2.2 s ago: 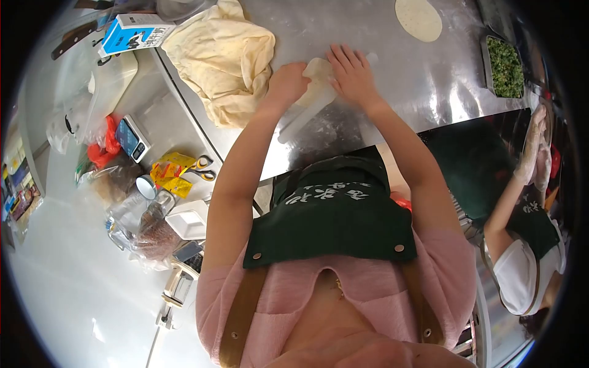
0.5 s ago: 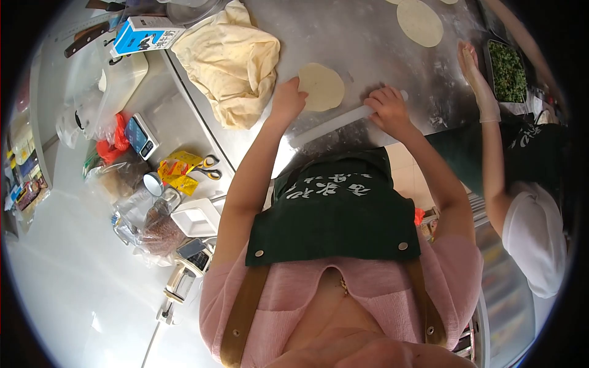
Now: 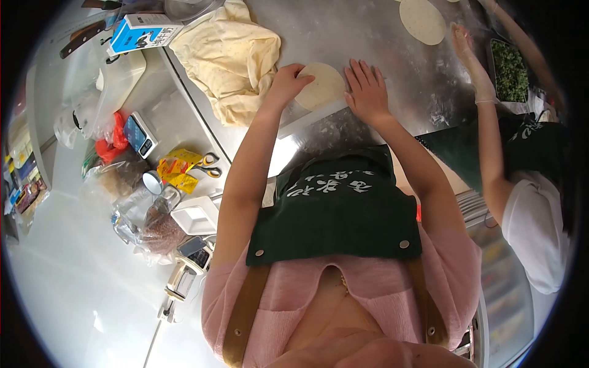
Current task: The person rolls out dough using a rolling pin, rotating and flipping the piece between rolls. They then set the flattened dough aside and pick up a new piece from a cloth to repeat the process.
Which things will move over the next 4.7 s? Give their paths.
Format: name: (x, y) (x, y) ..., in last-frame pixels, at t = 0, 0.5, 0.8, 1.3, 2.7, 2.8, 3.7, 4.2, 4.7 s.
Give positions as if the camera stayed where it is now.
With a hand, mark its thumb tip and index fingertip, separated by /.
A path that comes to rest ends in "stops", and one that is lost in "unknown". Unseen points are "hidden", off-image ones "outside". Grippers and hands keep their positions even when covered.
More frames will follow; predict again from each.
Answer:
round flat dough piece: (319, 86) (330, 95) (328, 86) (326, 85) (323, 83) (323, 84) (327, 83) (326, 83) (343, 92)
translucent white rolling pin: (332, 108) (343, 120) (345, 111) (339, 106) (334, 105) (328, 88) (339, 102) (333, 87) (351, 118)
left hand: (314, 80)/(308, 71) (323, 96)/(321, 87) (313, 83)/(312, 76) (310, 81)/(312, 75) (310, 79)/(308, 66) (312, 76)/(310, 63) (310, 91)/(306, 78) (321, 74)/(317, 65) (331, 91)/(329, 83)
right hand: (345, 90)/(347, 68) (365, 118)/(359, 103) (369, 107)/(363, 96) (353, 81)/(356, 61) (349, 83)/(354, 60) (337, 67)/(341, 43) (364, 96)/(359, 83) (341, 65)/(345, 43) (372, 116)/(369, 103)

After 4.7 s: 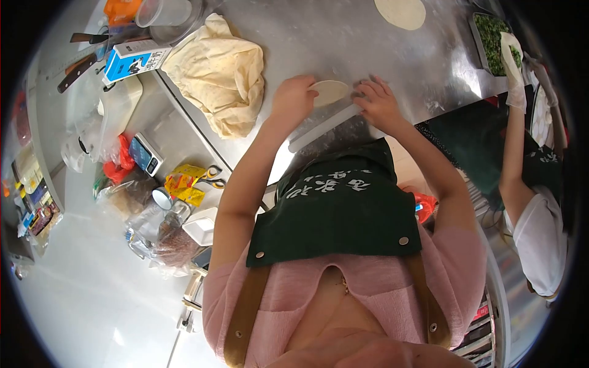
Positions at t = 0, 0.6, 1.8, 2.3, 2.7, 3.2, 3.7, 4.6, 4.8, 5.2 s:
round flat dough piece: (327, 92) (312, 84) (312, 85) (312, 86) (315, 85) (318, 86) (311, 85) (317, 81) stops
translucent white rolling pin: (341, 117) (325, 98) (325, 99) (318, 93) (321, 94) (351, 114) (328, 103) (338, 107) (327, 92) (329, 97)
left hand: (315, 92)/(312, 84) (298, 87)/(298, 79) (293, 87)/(292, 80) (298, 78)/(295, 69) (299, 82)/(296, 74) (300, 93)/(297, 83) (301, 77)/(299, 68) (301, 87)/(297, 80) (301, 83)/(300, 75) (302, 72)/(301, 66)
right hand: (362, 112)/(357, 99) (330, 76)/(329, 56) (331, 80)/(328, 63) (322, 67)/(320, 44) (319, 73)/(315, 49) (375, 112)/(370, 98) (335, 82)/(334, 59) (364, 102)/(360, 90) (348, 87)/(342, 71) (337, 65)/(337, 43)

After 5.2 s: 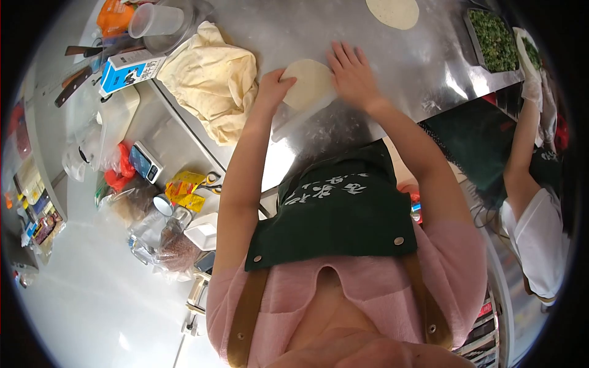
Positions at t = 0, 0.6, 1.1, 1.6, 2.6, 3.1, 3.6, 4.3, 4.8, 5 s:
round flat dough piece: (307, 85) (320, 91) (306, 90) (306, 91) (305, 90) (307, 90) (309, 89) (305, 90) (319, 99) (310, 92)
translucent white rolling pin: (323, 101) (337, 113) (321, 103) (308, 84) (321, 105) (313, 101) (338, 111) (310, 87) (340, 120) (332, 113)
left hand: (295, 77)/(294, 71) (309, 93)/(303, 87) (289, 92)/(287, 84) (294, 83)/(292, 76) (289, 92)/(286, 80) (297, 87)/(294, 79) (294, 98)/(286, 91) (297, 77)/(294, 73) (302, 94)/(299, 88) (290, 91)/(287, 82)
right hand: (330, 68)/(329, 47) (356, 110)/(351, 95) (339, 94)/(332, 82) (304, 55)/(299, 32) (331, 85)/(329, 67) (323, 80)/(319, 55) (365, 108)/(360, 95) (315, 58)/(312, 36) (363, 115)/(358, 105) (357, 106)/(352, 95)

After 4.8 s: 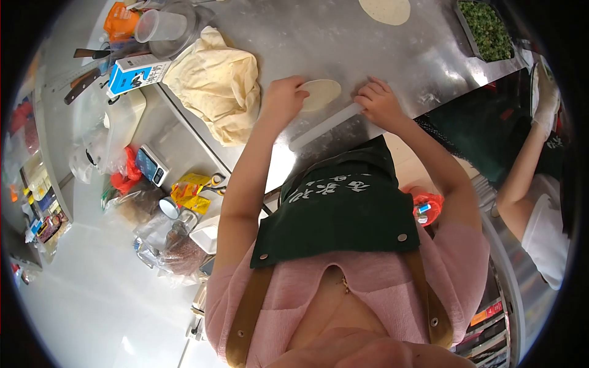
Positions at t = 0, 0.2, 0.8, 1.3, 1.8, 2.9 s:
round flat dough piece: (318, 95) (310, 90) (306, 89) (311, 90) (307, 88) (315, 88)
translucent white rolling pin: (341, 116) (332, 109) (322, 105) (337, 114) (325, 102) (351, 119)
left hand: (301, 91)/(298, 85) (290, 89)/(287, 82) (288, 83)/(287, 76) (302, 87)/(295, 79) (288, 94)/(286, 85) (306, 93)/(300, 93)
right hand: (363, 111)/(357, 100) (356, 101)/(350, 91) (331, 80)/(327, 59) (355, 109)/(348, 95) (344, 96)/(340, 84) (365, 121)/(365, 106)

